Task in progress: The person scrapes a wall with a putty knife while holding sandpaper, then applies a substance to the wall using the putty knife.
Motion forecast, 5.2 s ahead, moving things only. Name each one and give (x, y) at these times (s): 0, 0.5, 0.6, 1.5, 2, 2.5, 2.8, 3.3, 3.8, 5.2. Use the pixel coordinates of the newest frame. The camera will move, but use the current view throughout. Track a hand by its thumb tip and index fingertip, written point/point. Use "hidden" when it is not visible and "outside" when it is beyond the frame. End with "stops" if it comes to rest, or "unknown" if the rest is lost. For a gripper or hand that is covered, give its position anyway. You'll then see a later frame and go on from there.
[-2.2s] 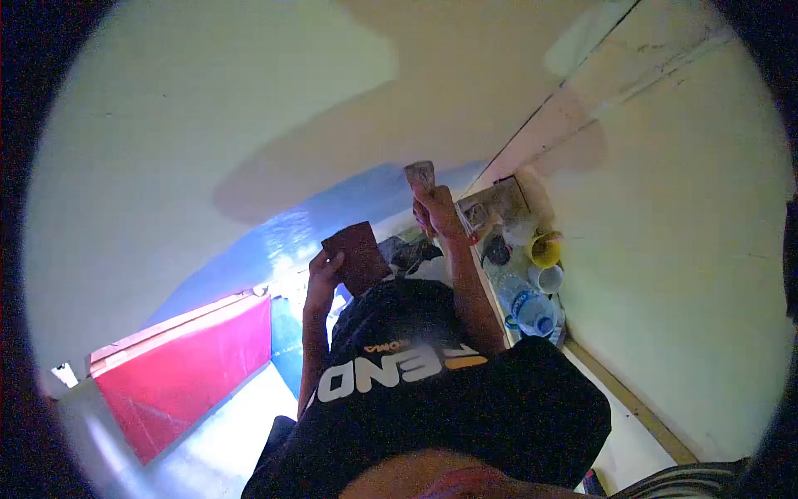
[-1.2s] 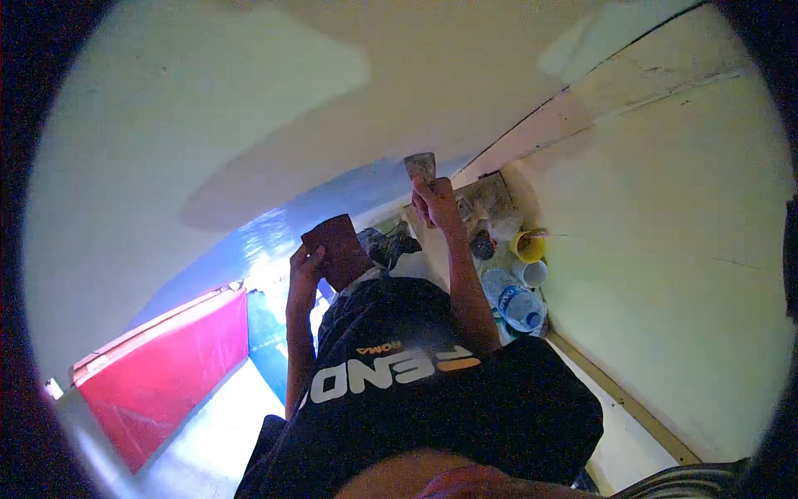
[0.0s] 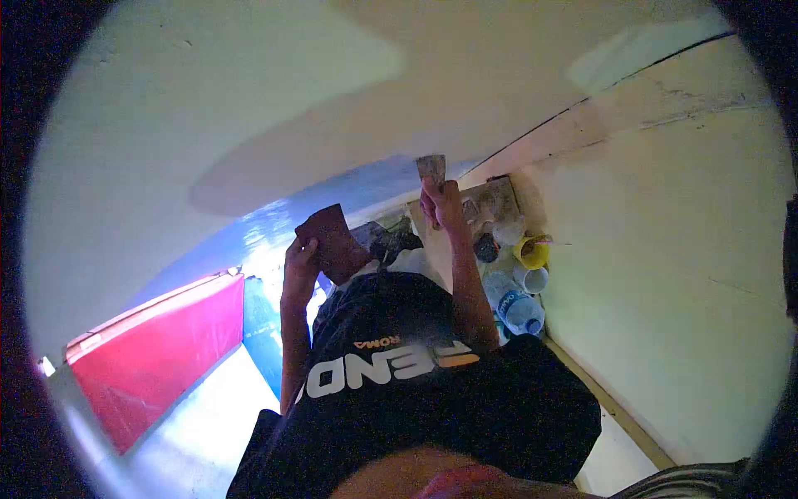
metal putty knife: (433, 178) (426, 178) (425, 177) (423, 180) (419, 177) (422, 175) (423, 176) (423, 173) (417, 173) (426, 176)
reddish-brown sandpaper sheet: (333, 243) (337, 242) (337, 243) (338, 237) (340, 239) (343, 245) (343, 245) (346, 243) (344, 242) (352, 238)
left hand: (317, 238)/(321, 226) (319, 236)/(323, 225) (321, 237)/(325, 227) (324, 236)/(329, 228) (329, 238)/(331, 229) (327, 242)/(333, 236) (326, 241)/(333, 233) (330, 236)/(336, 228) (330, 236)/(336, 230) (336, 233)/(340, 226)
right hand: (425, 179)/(432, 204) (417, 178)/(422, 204) (416, 181)/(422, 207) (416, 186)/(417, 210) (410, 181)/(415, 210) (413, 179)/(419, 207) (413, 178)/(417, 203) (415, 175)/(426, 205) stops

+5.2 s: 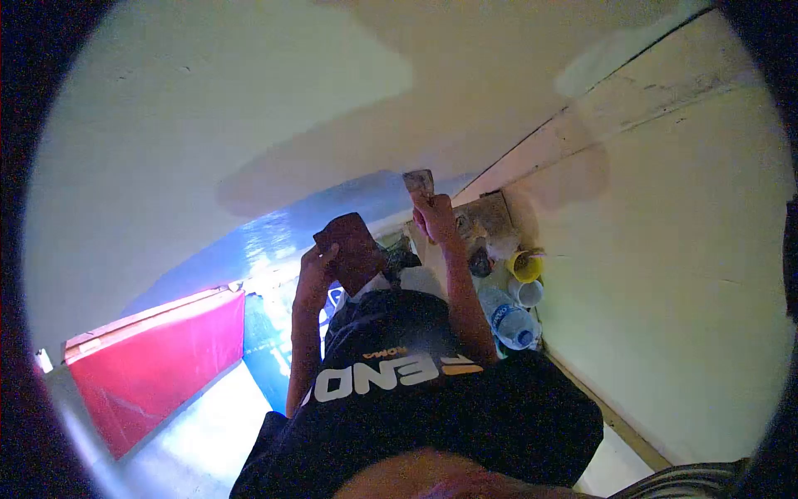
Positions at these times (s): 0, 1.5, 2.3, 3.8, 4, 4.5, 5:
metal putty knife: (421, 192) (417, 191) (419, 193) (417, 194) (413, 217) (408, 206) (423, 191)
reddish-brown sandpaper sheet: (350, 252) (331, 265) (337, 270) (331, 269) (324, 266) (322, 264) (331, 269)
left hand: (335, 246)/(340, 241) (314, 260)/(320, 252) (322, 267)/(329, 258) (313, 267)/(320, 255) (306, 269)/(310, 257) (300, 264)/(308, 252) (311, 266)/(318, 256)
right hand: (409, 193)/(421, 221) (408, 189)/(417, 215) (412, 195)/(421, 219) (403, 202)/(418, 218) (399, 223)/(415, 242) (408, 231)/(408, 233) (419, 214)/(425, 213)

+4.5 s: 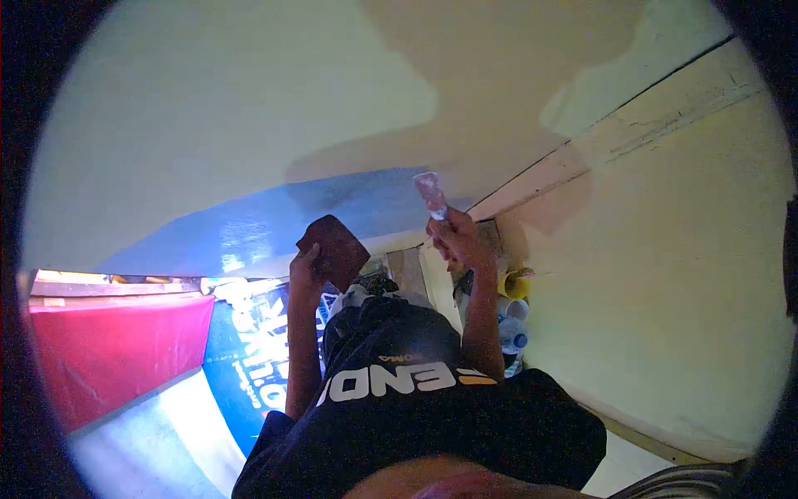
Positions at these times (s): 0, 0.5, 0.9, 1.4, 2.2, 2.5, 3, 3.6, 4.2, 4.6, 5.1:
metal putty knife: (434, 202) (446, 192) (450, 189) (445, 189) (442, 189) (443, 190) (447, 195) (440, 190) (438, 191) (436, 202) (423, 220)
left hand: (314, 246)/(321, 239) (325, 250)/(331, 244) (327, 246)/(333, 239) (333, 242)/(339, 236) (329, 239)/(335, 234) (331, 239)/(336, 235) (328, 240)/(333, 235) (326, 240)/(332, 234) (320, 243)/(327, 237) (312, 245)/(319, 238) (300, 238)/(309, 230)
right hand: (431, 223)/(429, 227) (441, 211)/(444, 213) (446, 208)/(449, 210) (442, 209)/(444, 205) (439, 209)/(440, 207) (439, 211)/(444, 214) (441, 214)/(437, 195) (432, 210)/(430, 201) (430, 212)/(427, 191) (432, 225)/(428, 207) (419, 239)/(421, 239)

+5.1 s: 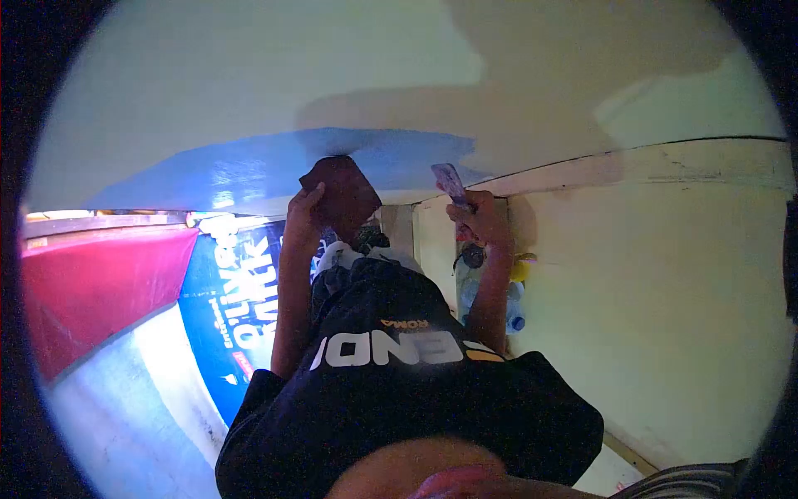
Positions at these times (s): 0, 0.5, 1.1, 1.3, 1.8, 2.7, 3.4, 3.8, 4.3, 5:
metal putty knife: (454, 190) (454, 173) (460, 163) (460, 163) (461, 164) (469, 163) (467, 164) (464, 162) (458, 162) (442, 158)
reddish-brown sandpaper sheet: (342, 196) (322, 195) (322, 201) (323, 201) (326, 207) (326, 203) (329, 200) (328, 202) (318, 209) (311, 206)
left hand: (320, 185)/(329, 177) (303, 183)/(312, 175) (307, 188)/(314, 180) (308, 186)/(316, 183) (312, 194)/(320, 186) (311, 191)/(318, 183) (315, 189)/(322, 181) (315, 190)/(321, 182) (302, 200)/(309, 192) (296, 198)/(304, 190)
right hand: (447, 208)/(447, 207) (455, 178)/(440, 190) (456, 169)/(444, 182) (458, 168)/(446, 182) (459, 169)/(448, 185) (465, 165)/(456, 183) (463, 165)/(454, 186) (461, 163)/(451, 185) (453, 163)/(444, 185) (435, 161)/(429, 184)

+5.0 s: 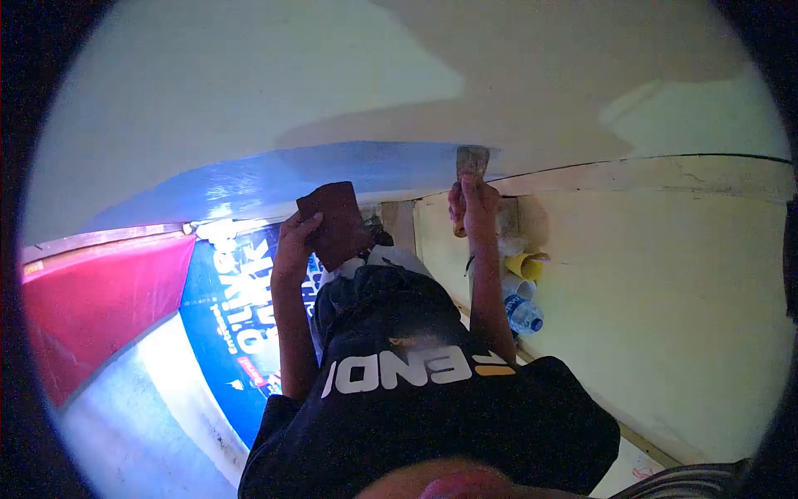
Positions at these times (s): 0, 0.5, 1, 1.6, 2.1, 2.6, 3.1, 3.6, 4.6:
metal putty knife: (470, 172) (491, 182) (463, 179) (460, 172) (465, 169) (479, 184) (485, 183) stops
reddish-brown sandpaper sheet: (334, 223) (327, 224) (338, 219) (338, 223) (344, 223) (345, 225) (353, 227) (365, 227) (389, 219)
left hand: (318, 216)/(325, 206) (310, 216)/(315, 204) (322, 209)/(328, 197) (325, 214)/(328, 204) (331, 213)/(336, 202) (331, 215)/(333, 204) (339, 217)/(343, 207) (352, 218)/(353, 208) (379, 208)/(377, 197)
right hand: (465, 176)/(456, 198) (480, 190)/(472, 179) (437, 200)/(471, 173) (440, 184)/(474, 168) (447, 183)/(476, 162) (462, 208)/(456, 194) (499, 201)/(474, 196) (497, 206)/(473, 193) (489, 204)/(480, 188)

